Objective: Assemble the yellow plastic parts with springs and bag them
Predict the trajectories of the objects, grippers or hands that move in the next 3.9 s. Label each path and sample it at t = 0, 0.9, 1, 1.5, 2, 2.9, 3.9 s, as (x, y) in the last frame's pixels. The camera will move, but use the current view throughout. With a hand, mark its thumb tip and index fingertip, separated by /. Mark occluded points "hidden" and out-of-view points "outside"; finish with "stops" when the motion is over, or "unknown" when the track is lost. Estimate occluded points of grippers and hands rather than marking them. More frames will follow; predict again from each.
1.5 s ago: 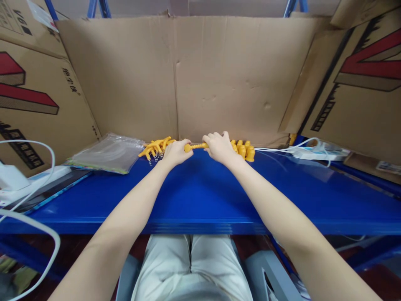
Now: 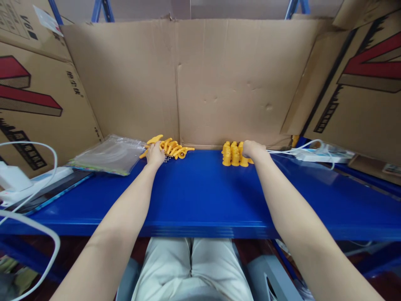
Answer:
yellow T-handle corkscrew: (189, 149) (187, 149) (188, 149) (191, 153) (196, 151) (185, 149) (160, 145)
yellow bell-shaped plastic sleeve: (182, 154) (182, 154) (183, 154) (191, 160) (206, 158) (203, 147) (219, 140)
left hand: (163, 150)/(162, 141) (178, 155)/(183, 150) (180, 158)/(186, 153) (190, 158)/(191, 158) (197, 158)/(203, 156) (187, 153)/(188, 149) (172, 150)/(174, 146)
right hand: (243, 153)/(241, 151) (218, 146)/(218, 149) (217, 147)/(217, 150) (207, 153)/(207, 156) (203, 153)/(201, 154) (204, 149)/(201, 146) (216, 141)/(219, 140)

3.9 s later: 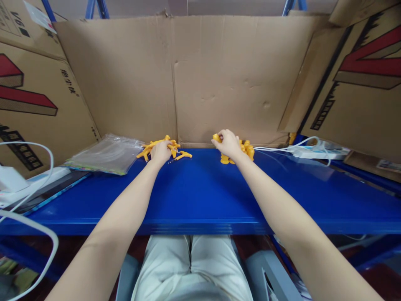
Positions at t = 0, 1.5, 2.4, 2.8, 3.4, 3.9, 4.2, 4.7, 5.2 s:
yellow bell-shaped plastic sleeve: (217, 138) (217, 154) (216, 154) (214, 154) (206, 155) (202, 155) stops
yellow T-handle corkscrew: hidden (173, 150) (172, 150) (176, 149) (182, 154) stops
left hand: (170, 149)/(172, 145) (166, 153)/(165, 145) (167, 154)/(171, 151) (172, 149)/(173, 147) (183, 157)/(180, 155) (187, 159)/(184, 156) stops
right hand: (214, 140)/(217, 138) (217, 157)/(216, 151) (215, 157)/(216, 149) (214, 156)/(212, 153) (205, 158)/(205, 155) (202, 158)/(200, 154) (203, 157)/(200, 149) (202, 150)/(205, 157) (202, 145)/(206, 159)

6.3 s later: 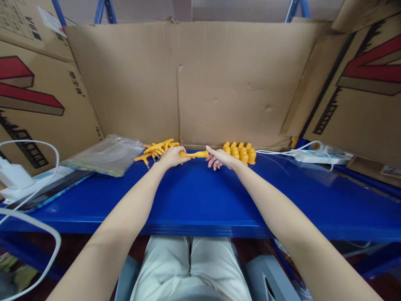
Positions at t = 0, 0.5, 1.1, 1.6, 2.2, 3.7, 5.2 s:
yellow bell-shaped plastic sleeve: (202, 155) (202, 155) (201, 155) (202, 155) (202, 155) (201, 155) (222, 151)
yellow T-handle corkscrew: (185, 155) (185, 154) (185, 155) (185, 155) (185, 155) (185, 155) (215, 150)
right hand: (204, 146)/(206, 160) (203, 150)/(207, 158) (204, 157)/(204, 154) (205, 145)/(206, 162) (203, 148)/(205, 158) (205, 146)/(206, 160) (219, 158)/(214, 159)

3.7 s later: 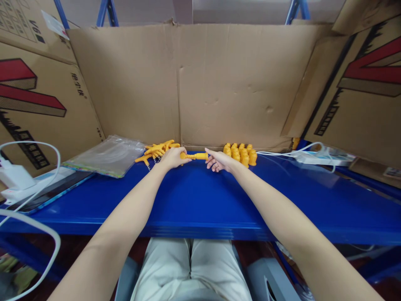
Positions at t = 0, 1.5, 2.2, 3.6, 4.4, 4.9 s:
yellow bell-shaped plastic sleeve: (202, 156) (223, 152) (219, 151) (219, 151) hidden hidden
yellow T-handle corkscrew: (185, 156) (215, 151) (215, 151) (215, 151) hidden hidden
left hand: (191, 160)/(186, 156) (188, 164)/(190, 160) (185, 160)/(186, 156) (181, 147)/(182, 145) (187, 150)/(185, 145) (189, 162)/(190, 152)
right hand: (205, 148)/(207, 161) (220, 159)/(215, 160) (223, 156)/(219, 154) (208, 162)/(206, 160) (206, 161)/(204, 156) (208, 157)/(203, 150)

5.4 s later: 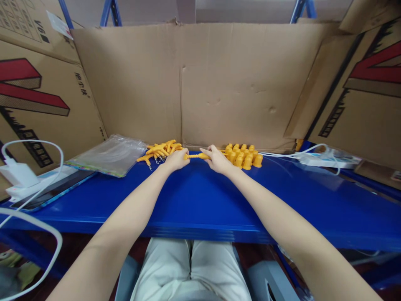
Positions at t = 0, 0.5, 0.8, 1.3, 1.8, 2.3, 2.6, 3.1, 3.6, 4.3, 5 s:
right hand: (206, 159)/(200, 149) (205, 155)/(206, 154) (205, 148)/(208, 158) (206, 156)/(205, 155) (205, 149)/(206, 158) (204, 156)/(207, 151) (204, 149)/(209, 157) (205, 149)/(208, 157) (201, 153)/(207, 156) (199, 153)/(203, 155) (201, 162)/(202, 160)

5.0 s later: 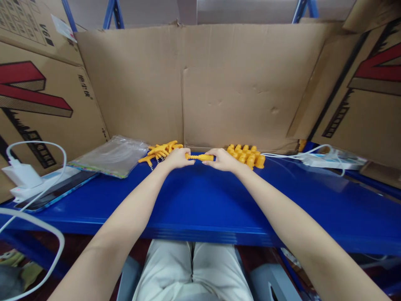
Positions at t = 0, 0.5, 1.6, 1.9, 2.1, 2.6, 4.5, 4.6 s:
yellow T-handle corkscrew: (190, 157) (191, 157) (190, 157) (192, 153) (209, 140) (216, 150) stops
yellow bell-shaped plastic sleeve: (207, 157) (208, 158) (208, 157) (209, 155) (223, 145) (224, 152) hidden hidden
left hand: (194, 162)/(188, 159) (194, 162)/(189, 160) (195, 162)/(189, 160) (198, 162)/(195, 148) (197, 162)/(196, 146) (195, 166)/(195, 163) (146, 160)/(149, 159) (143, 159)/(148, 158)
right hand: (203, 163)/(204, 161) (201, 163)/(206, 164) (200, 161)/(206, 162) (206, 156)/(208, 155) (221, 145)/(222, 143) (222, 158)/(215, 154) (217, 158)/(217, 154) (220, 154)/(219, 150)

